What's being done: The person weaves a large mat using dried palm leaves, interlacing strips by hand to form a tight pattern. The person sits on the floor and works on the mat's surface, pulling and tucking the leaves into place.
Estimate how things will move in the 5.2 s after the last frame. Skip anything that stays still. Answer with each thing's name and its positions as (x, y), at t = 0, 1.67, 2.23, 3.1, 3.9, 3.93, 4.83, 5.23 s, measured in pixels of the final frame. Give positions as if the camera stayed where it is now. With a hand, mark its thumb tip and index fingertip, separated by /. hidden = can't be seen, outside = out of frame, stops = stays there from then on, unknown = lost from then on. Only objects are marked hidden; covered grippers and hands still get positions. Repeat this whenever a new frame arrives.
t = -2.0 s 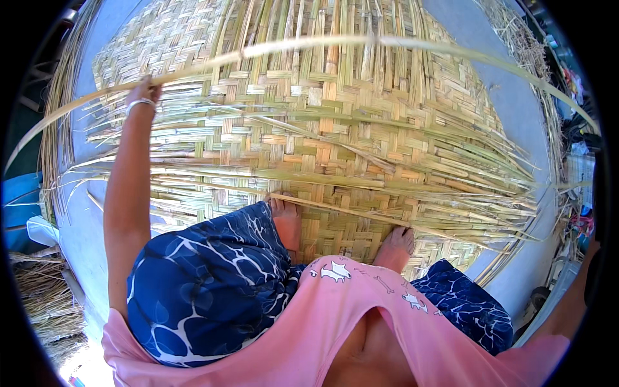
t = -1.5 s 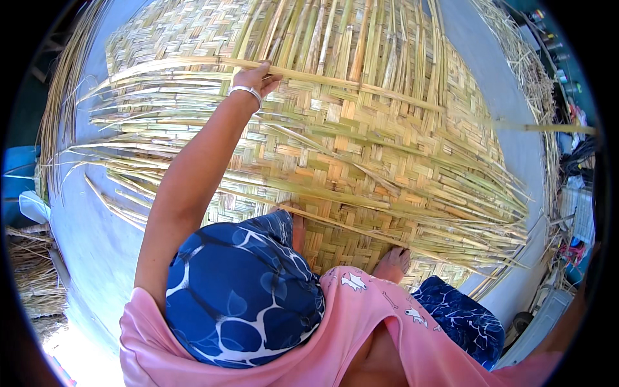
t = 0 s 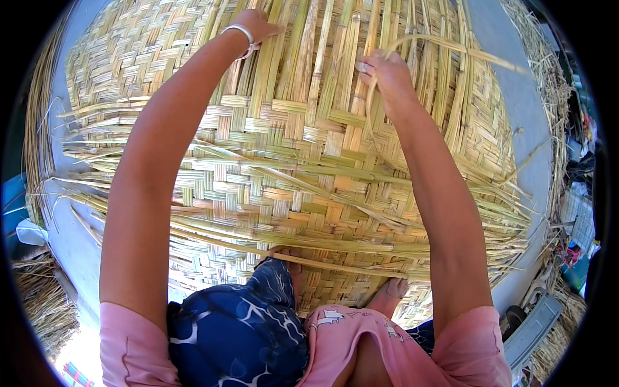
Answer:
long dried palm leaf strip: (371, 92) (374, 101) (321, 41) (243, 66) (257, 70) (257, 71) (248, 86) (232, 73)
left hand: (284, 27)/(266, 24) outside outside (168, 61)/(170, 63) (173, 65)/(171, 67) (173, 66)/(171, 68) (128, 88)/(138, 80) (179, 12)/(193, 8)
right hand: (376, 53)/(370, 54) (356, 59)/(349, 57) (339, 72)/(335, 72) (371, 88)/(376, 95) (365, 92)/(373, 94) (364, 91)/(372, 94) (278, 97)/(276, 83) (244, 85)/(257, 85)

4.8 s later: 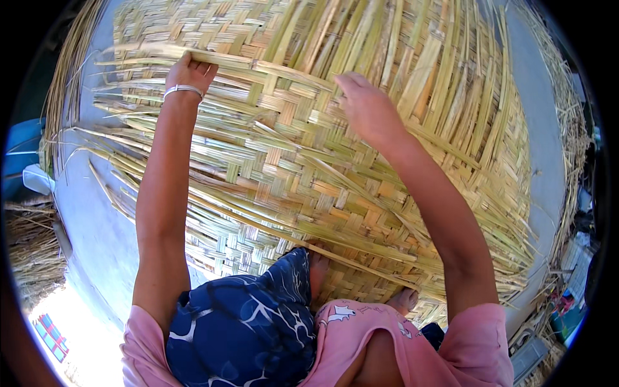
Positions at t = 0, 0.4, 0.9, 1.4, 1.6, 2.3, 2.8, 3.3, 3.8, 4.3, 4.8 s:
long dried palm leaf strip: (309, 80) (307, 64) (334, 60) (314, 71) (311, 77) (297, 85) (282, 79) (289, 87) (378, 118) (445, 145) (455, 111)
left hand: (188, 51)/(199, 46) outside (323, 42)/(304, 36) (265, 22)/(273, 21) (208, 27)/(215, 26) (167, 28)/(163, 37) (130, 46)/(136, 58) (283, 81)/(271, 77) (276, 77)/(265, 76) (426, 139)/(438, 125) (427, 117)/(418, 110)
right hand: (346, 98)/(346, 84) (315, 79)/(326, 82) (326, 74)/(333, 77) (322, 81)/(318, 69) (322, 84)/(321, 73) (318, 109)/(314, 94) (315, 106)/(296, 85) (319, 104)/(299, 83) (444, 158)/(442, 147) (507, 183)/(502, 179) (497, 125)/(514, 106)

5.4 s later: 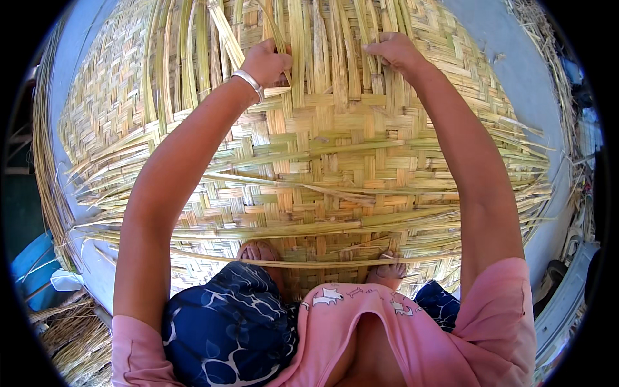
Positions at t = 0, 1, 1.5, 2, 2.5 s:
long dried palm leaf strip: (280, 53) (284, 43) (287, 47) (282, 46) (280, 39)
left hand: (286, 57)/(288, 54) (308, 67)/(303, 60) (291, 67)/(291, 63) (298, 60)/(298, 58) (301, 49)/(304, 60)
right hand: (365, 46)/(376, 50) (378, 50)/(378, 49) (376, 46)/(380, 47) (361, 48)/(368, 50) (386, 2)/(360, 7)

